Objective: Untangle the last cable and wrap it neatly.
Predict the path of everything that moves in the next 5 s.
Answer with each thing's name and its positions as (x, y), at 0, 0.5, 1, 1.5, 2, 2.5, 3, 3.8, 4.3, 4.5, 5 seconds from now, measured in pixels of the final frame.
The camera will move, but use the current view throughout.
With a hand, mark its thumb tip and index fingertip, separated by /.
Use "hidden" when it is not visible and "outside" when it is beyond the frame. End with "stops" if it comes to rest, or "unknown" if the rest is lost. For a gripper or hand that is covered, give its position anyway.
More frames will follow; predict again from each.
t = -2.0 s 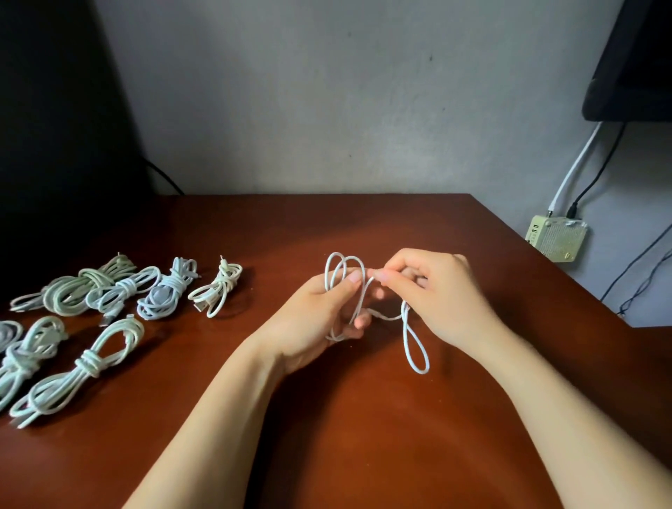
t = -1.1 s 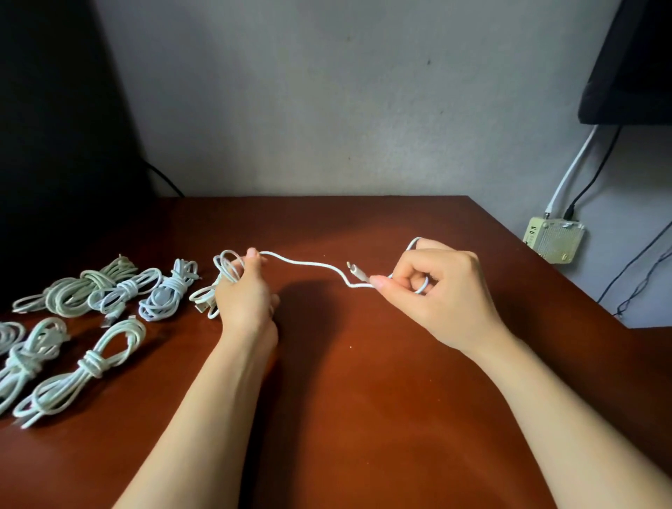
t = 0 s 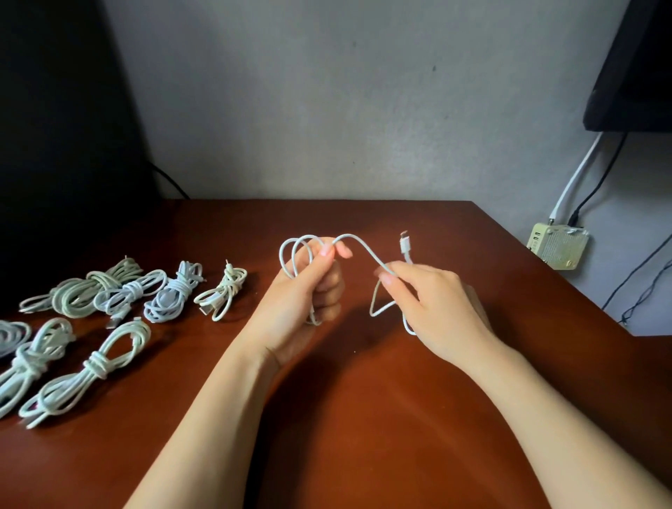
white charging cable: (312, 253) (317, 234) (334, 235) (321, 267) (283, 261) (279, 274) (333, 280) (345, 326) (327, 310) (339, 306) (352, 321)
left hand: (333, 245)/(345, 258) (304, 238)/(313, 249) (325, 233)/(335, 251) (366, 259)/(345, 284) (266, 232)/(307, 243) (228, 227)/(270, 231) (305, 229)/(338, 245) (357, 264)/(379, 290) (324, 239)/(352, 266) (342, 252)/(366, 281) (364, 280)/(362, 309)
right hand: (383, 271)/(374, 270) (361, 297)/(394, 306) (359, 288)/(340, 266) (345, 312)/(327, 299) (340, 310)/(297, 282) (363, 320)/(332, 333) (349, 275)/(320, 269) (360, 310)/(393, 300) (356, 322)/(407, 312) (367, 310)/(415, 299) (367, 302)/(409, 287)

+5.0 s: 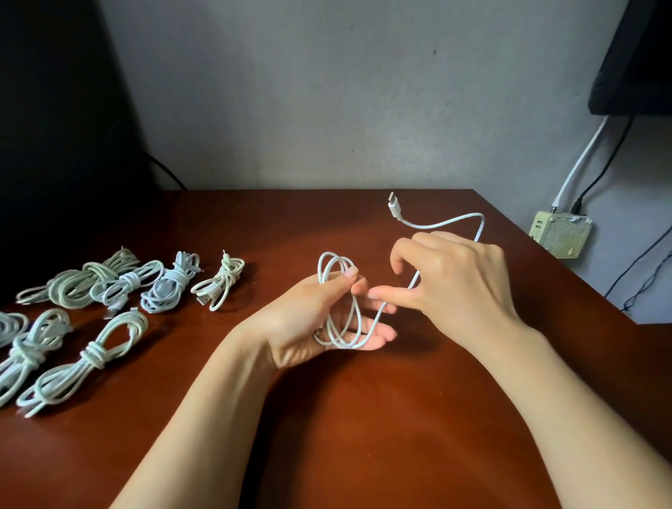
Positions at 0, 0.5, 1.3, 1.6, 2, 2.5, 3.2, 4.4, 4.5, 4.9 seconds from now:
white charging cable: (350, 310) (347, 282) (338, 259) (332, 257) (338, 259) (344, 265) (345, 262) (367, 271) (360, 285) (357, 292)
left hand: (362, 268)/(359, 297) (379, 277)/(387, 303) (341, 228)/(338, 268) (359, 243)/(362, 288) (367, 233)/(379, 263) (380, 257)/(389, 279) (368, 246)/(393, 277) (327, 235)/(327, 252) (328, 232)/(329, 246) (347, 239)/(362, 269)
right hand: (365, 290)/(407, 275) (389, 268)/(383, 268) (385, 252)/(378, 263) (342, 298)/(358, 289) (346, 320)/(329, 283) (343, 303)/(348, 312) (352, 294)/(360, 310) (371, 272)/(400, 300) (365, 286)/(397, 309) (360, 290)/(388, 323)

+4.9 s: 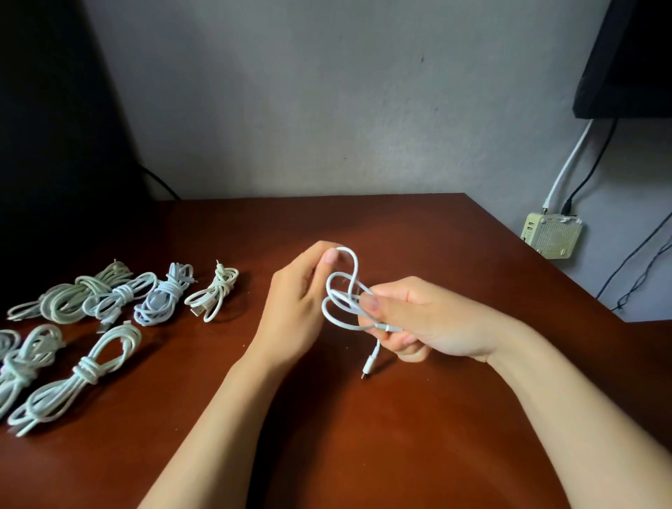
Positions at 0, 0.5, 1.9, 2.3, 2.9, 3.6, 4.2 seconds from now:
white charging cable: (349, 300) (399, 236) (397, 270) (397, 356) (356, 335) (385, 279) (414, 226)
left hand: (338, 247)/(354, 277) (390, 296)/(377, 325) (409, 325)/(371, 348) (393, 294)/(373, 331) (332, 240)/(326, 283) (339, 262)/(334, 279) (351, 284)/(372, 289)
right hand: (352, 298)/(380, 330) (401, 219)/(410, 262) (403, 247)/(419, 270) (385, 280)/(398, 293) (342, 319)/(378, 355) (391, 266)/(398, 312) (425, 232)/(427, 247)

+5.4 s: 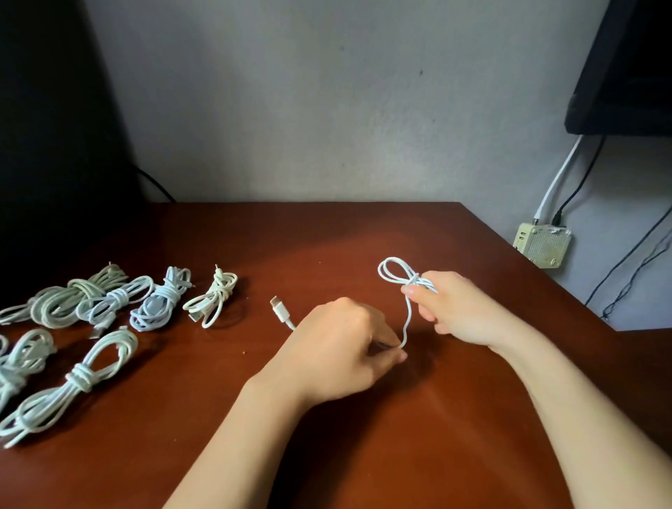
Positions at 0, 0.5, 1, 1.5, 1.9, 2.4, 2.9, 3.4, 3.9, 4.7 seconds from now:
white charging cable: (410, 280) (272, 285) (332, 336) (384, 247) (412, 250) (382, 294) (369, 321) (367, 341) (363, 288) (411, 249)
left hand: (410, 350)/(394, 361) (401, 301)/(389, 311) (331, 254)/(329, 269) (350, 269)/(333, 301) (366, 288)/(362, 296) (360, 269)/(352, 276) (366, 267)/(366, 271) (375, 266)/(377, 274) (345, 268)/(359, 292) (380, 300)/(369, 317)
right hand: (402, 286)/(418, 305) (387, 307)/(392, 323) (332, 347)/(352, 369) (380, 268)/(369, 282) (413, 258)/(413, 279) (386, 298)/(389, 304) (374, 329)/(393, 343) (369, 356)/(394, 367) (366, 313)/(382, 327) (408, 258)/(407, 278)

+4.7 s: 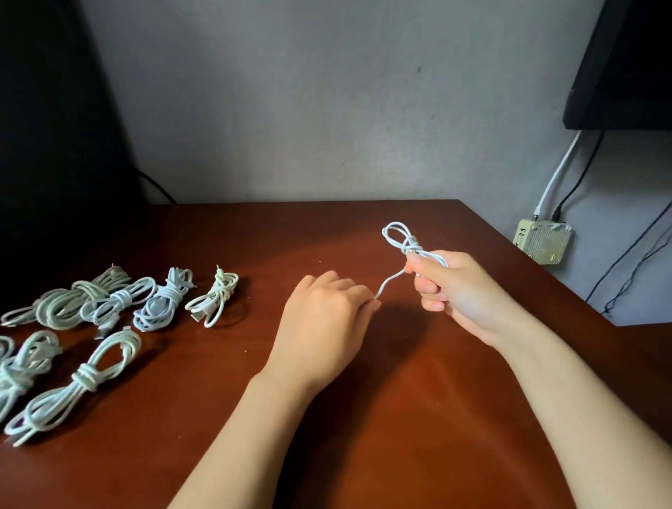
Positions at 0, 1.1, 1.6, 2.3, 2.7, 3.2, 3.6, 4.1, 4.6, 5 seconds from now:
white charging cable: (410, 247) (364, 357) (382, 259) (376, 265) (366, 275) (389, 306) (375, 304) (371, 304) (366, 305) (358, 297)
left hand: (378, 297)/(369, 314) (386, 290)/(379, 310) (366, 275)/(366, 304) (363, 272)/(352, 289) (361, 275)/(349, 287) (397, 311)/(383, 314) (383, 297)/(362, 311) (369, 276)/(360, 315) (370, 275)/(374, 312) (359, 263)/(358, 304)
right hand: (407, 255)/(405, 276) (364, 371)/(375, 386) (383, 277)/(384, 295) (373, 274)/(370, 292) (361, 288)/(370, 305) (372, 320)/(384, 333) (358, 322)/(393, 333) (364, 312)/(397, 332) (364, 313)/(380, 325) (374, 289)/(367, 310)

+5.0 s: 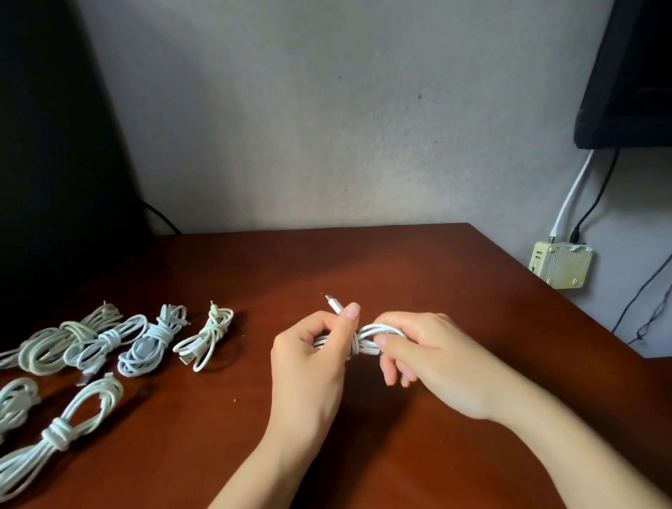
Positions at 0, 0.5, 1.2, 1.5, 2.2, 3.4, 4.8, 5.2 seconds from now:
white charging cable: (357, 340) (365, 353) (350, 342) (350, 336) (361, 329) (379, 334) (235, 411) (129, 423)
left hand: (357, 303)/(357, 347) (372, 317)/(354, 357) (352, 306)/(342, 352) (349, 297)/(346, 343) (353, 307)/(364, 325) (386, 347)/(389, 326) (249, 424)/(240, 426) (120, 424)/(123, 435)
right hand: (374, 330)/(367, 355) (389, 340)/(344, 320) (366, 339)/(364, 334) (375, 321)/(363, 322) (384, 324)/(367, 310) (401, 298)/(389, 300) (237, 413)/(226, 396) (127, 413)/(124, 429)

